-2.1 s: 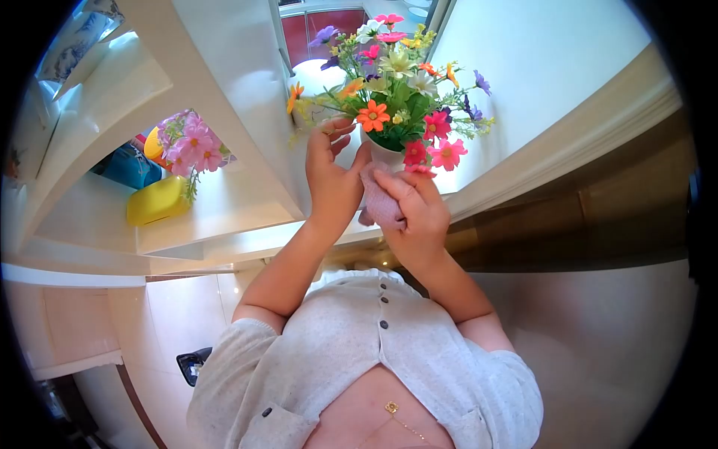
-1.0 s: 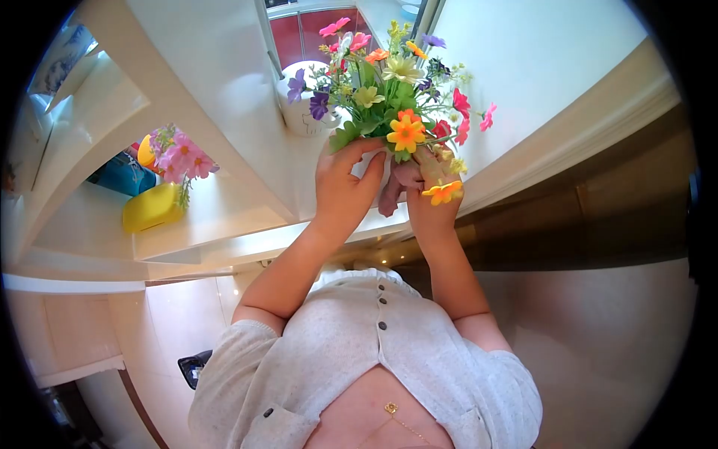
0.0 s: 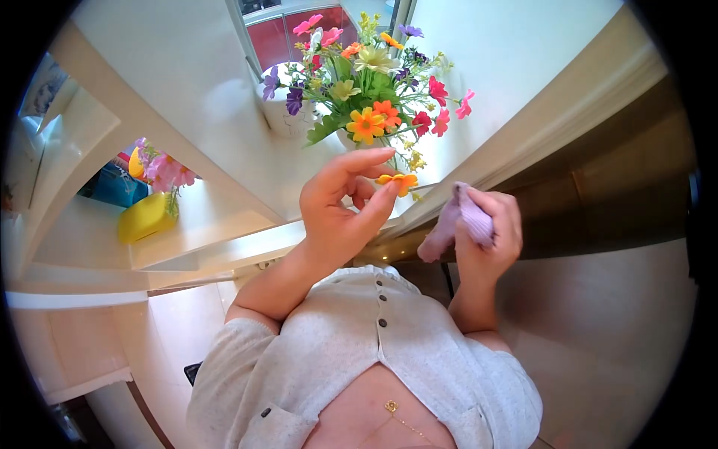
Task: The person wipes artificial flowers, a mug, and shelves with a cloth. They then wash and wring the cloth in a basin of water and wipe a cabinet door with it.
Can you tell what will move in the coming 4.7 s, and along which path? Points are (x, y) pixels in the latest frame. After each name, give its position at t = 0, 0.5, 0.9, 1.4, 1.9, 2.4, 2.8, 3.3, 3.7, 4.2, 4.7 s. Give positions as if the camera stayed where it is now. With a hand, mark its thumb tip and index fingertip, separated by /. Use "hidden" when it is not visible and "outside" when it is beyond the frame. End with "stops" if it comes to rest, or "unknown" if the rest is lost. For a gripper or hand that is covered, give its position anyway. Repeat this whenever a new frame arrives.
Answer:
light purple cloth: (460, 221) (419, 205) (416, 208) (422, 193) (440, 201) (425, 256) (404, 264) (450, 217) (408, 172) (397, 172) (408, 173)
left hand: (388, 183)/(383, 150) (391, 160)/(395, 154) (390, 157)/(394, 151) (385, 166)/(398, 150) (377, 163)/(394, 148) (360, 170)/(357, 156) (387, 165)/(392, 139) (376, 156)/(371, 136) (373, 153)/(375, 130) (372, 153)/(372, 132) (366, 147)/(367, 135)
right hand: (456, 215)/(466, 190) (417, 199)/(422, 169) (414, 203)/(418, 173) (410, 187)/(411, 157) (437, 192)/(444, 168) (406, 245)/(418, 228) (386, 258)/(393, 243) (451, 203)/(461, 175) (399, 161)/(397, 132) (391, 168)/(390, 144) (406, 166)/(404, 132)

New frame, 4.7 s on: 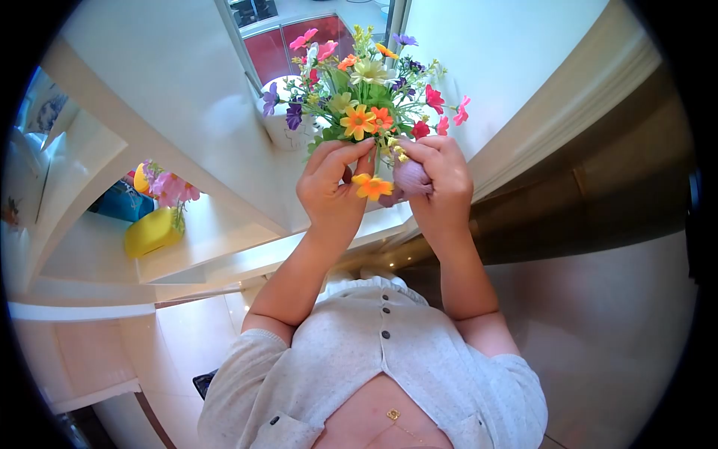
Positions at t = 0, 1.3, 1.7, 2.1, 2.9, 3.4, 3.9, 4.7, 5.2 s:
pot of multicolored artificial flowers: (362, 103) (373, 108) (380, 112) stops
light purple cloth: (407, 180) (444, 246) (421, 234) (414, 224) (392, 195) (407, 200) (399, 192) (390, 181) (369, 185)
left hand: (366, 155)/(366, 143) (390, 164)/(390, 152) (353, 163)/(372, 162) (373, 149)/(386, 150) (387, 167)/(388, 162) (379, 172)/(383, 164) (378, 171)/(381, 160) (374, 168)/(378, 158) (375, 181)/(380, 163)
right hand: (405, 172)/(401, 139) (443, 239)/(455, 228) (404, 222)/(419, 207) (399, 209)/(413, 195) (395, 191)/(394, 166) (406, 194)/(405, 167) (403, 187)/(399, 157) (399, 182)/(394, 154) (379, 184)/(373, 155)

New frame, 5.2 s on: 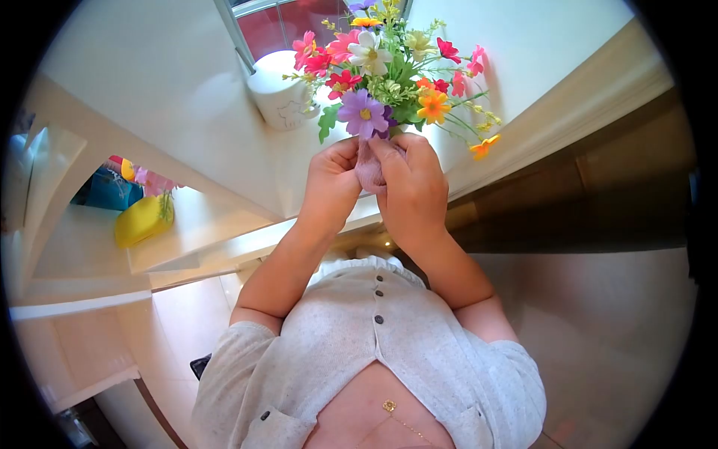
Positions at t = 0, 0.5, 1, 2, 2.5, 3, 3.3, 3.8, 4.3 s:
light purple cloth: (370, 169) (374, 176) (380, 178) (415, 199) (414, 205) (419, 212) (414, 177) (379, 179) (427, 201)
left hand: (377, 164)/(382, 145) (379, 166)/(383, 141) (373, 169)/(384, 137) (376, 161)/(385, 136) (377, 162)/(389, 138) (360, 141)/(387, 144) (364, 132)/(381, 148) (363, 138)/(383, 140) (361, 148)/(388, 156)
right hand: (381, 168)/(376, 136) (383, 182)/(377, 150) (388, 178)/(381, 151) (416, 191)/(415, 166) (412, 199)/(410, 182) (416, 204)/(418, 183) (410, 177)/(417, 146) (388, 178)/(381, 146) (425, 194)/(429, 166)

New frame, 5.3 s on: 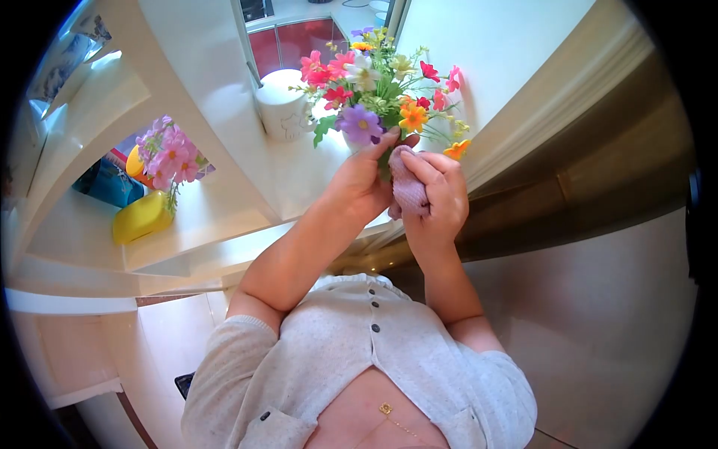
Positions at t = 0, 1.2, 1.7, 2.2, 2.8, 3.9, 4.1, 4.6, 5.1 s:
light purple cloth: (406, 186) (383, 153) (389, 186) (376, 169) (375, 168) (396, 190) (382, 183) (377, 178) (396, 184)
left hand: (388, 128)/(400, 134) (385, 161)/(385, 149) (381, 153)/(381, 143) (375, 162)/(380, 148) (377, 157)/(380, 147) (352, 164)/(350, 140) (346, 161)/(333, 130) (349, 169)/(341, 124) (349, 180)/(345, 161)
right hand: (402, 179)/(408, 152) (385, 154)/(389, 125) (396, 188)/(396, 157) (384, 168)/(380, 142) (383, 167)/(382, 138) (400, 188)/(400, 166) (387, 180)/(389, 151) (379, 165)/(387, 141) (403, 175)/(409, 157)

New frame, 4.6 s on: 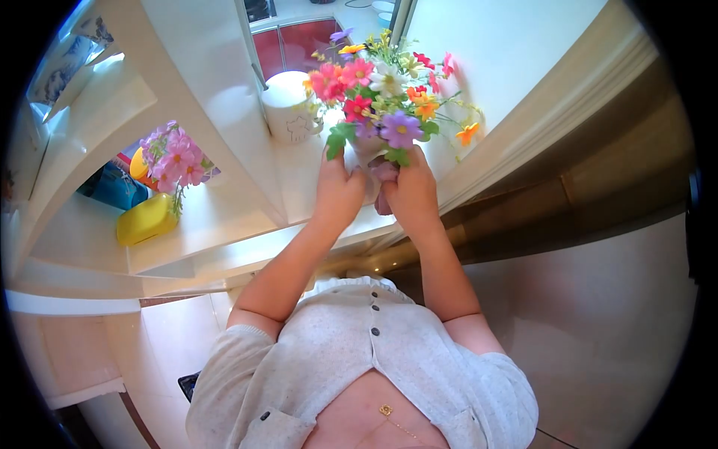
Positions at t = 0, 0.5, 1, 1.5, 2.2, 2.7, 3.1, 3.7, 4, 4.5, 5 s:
pot of multicolored artificial flowers: (379, 103) (377, 113) (377, 113) (377, 113) (371, 114) (374, 152) (348, 177) (338, 252) (346, 263) (344, 154) (350, 145)
light purple cloth: (384, 182) (403, 188) (382, 182) (420, 190) (412, 181) (410, 154) (409, 137) (384, 138) (383, 137) (383, 143) (383, 149)
left hand: (355, 174)/(347, 128) (355, 184)/(352, 165) (378, 177)/(381, 163) (359, 173)/(337, 141) (382, 149)/(370, 128) (369, 184)/(365, 166) (369, 219)/(361, 177) (347, 238)/(337, 198) (338, 247)/(326, 209) (364, 191)/(351, 155) (365, 192)/(354, 158)
right hand: (386, 169)/(393, 145) (410, 180)/(416, 162) (390, 186)/(385, 159) (425, 192)/(425, 166) (416, 173)/(418, 155) (403, 171)/(395, 150) (373, 163)/(384, 130) (375, 155)/(383, 125) (373, 157)/(384, 125) (385, 176)/(382, 160) (370, 200)/(375, 172)

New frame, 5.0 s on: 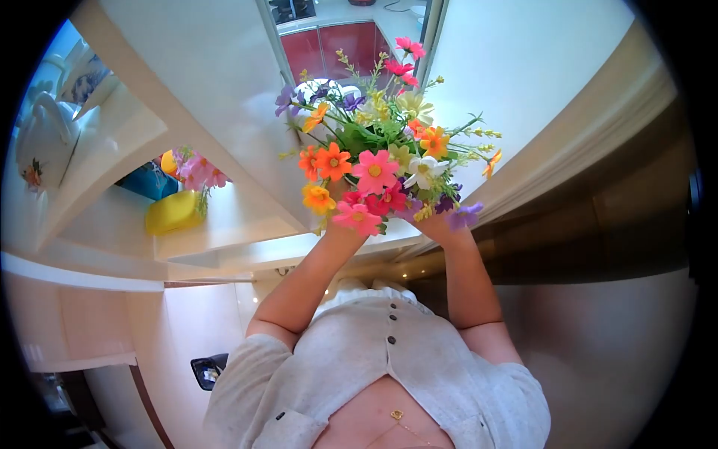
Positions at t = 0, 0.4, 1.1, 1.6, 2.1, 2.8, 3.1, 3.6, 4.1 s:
pot of multicolored artificial flowers: (376, 157) (409, 243) (265, 309) (275, 279) (277, 246) (262, 254) stops
light purple cloth: (408, 163) (407, 168) (407, 168) (407, 168) (407, 168) (407, 168) (407, 168) (416, 141) (411, 114)
left hand: (388, 205)/(380, 170) (393, 277)/(390, 242) (273, 334)/(264, 315) (278, 297)/(271, 280) (273, 255)/(266, 239) (286, 305)/(274, 274) (328, 307)/(325, 259) (387, 197)/(398, 156) (378, 198)/(389, 158)
right hand: (392, 214)/(399, 186) (385, 256)/(387, 224) (275, 310)/(271, 297) (285, 281)/(281, 276) (285, 251)/(278, 241) (297, 295)/(295, 267) (341, 282)/(338, 251) (398, 165)/(405, 136) (398, 127)/(404, 119)

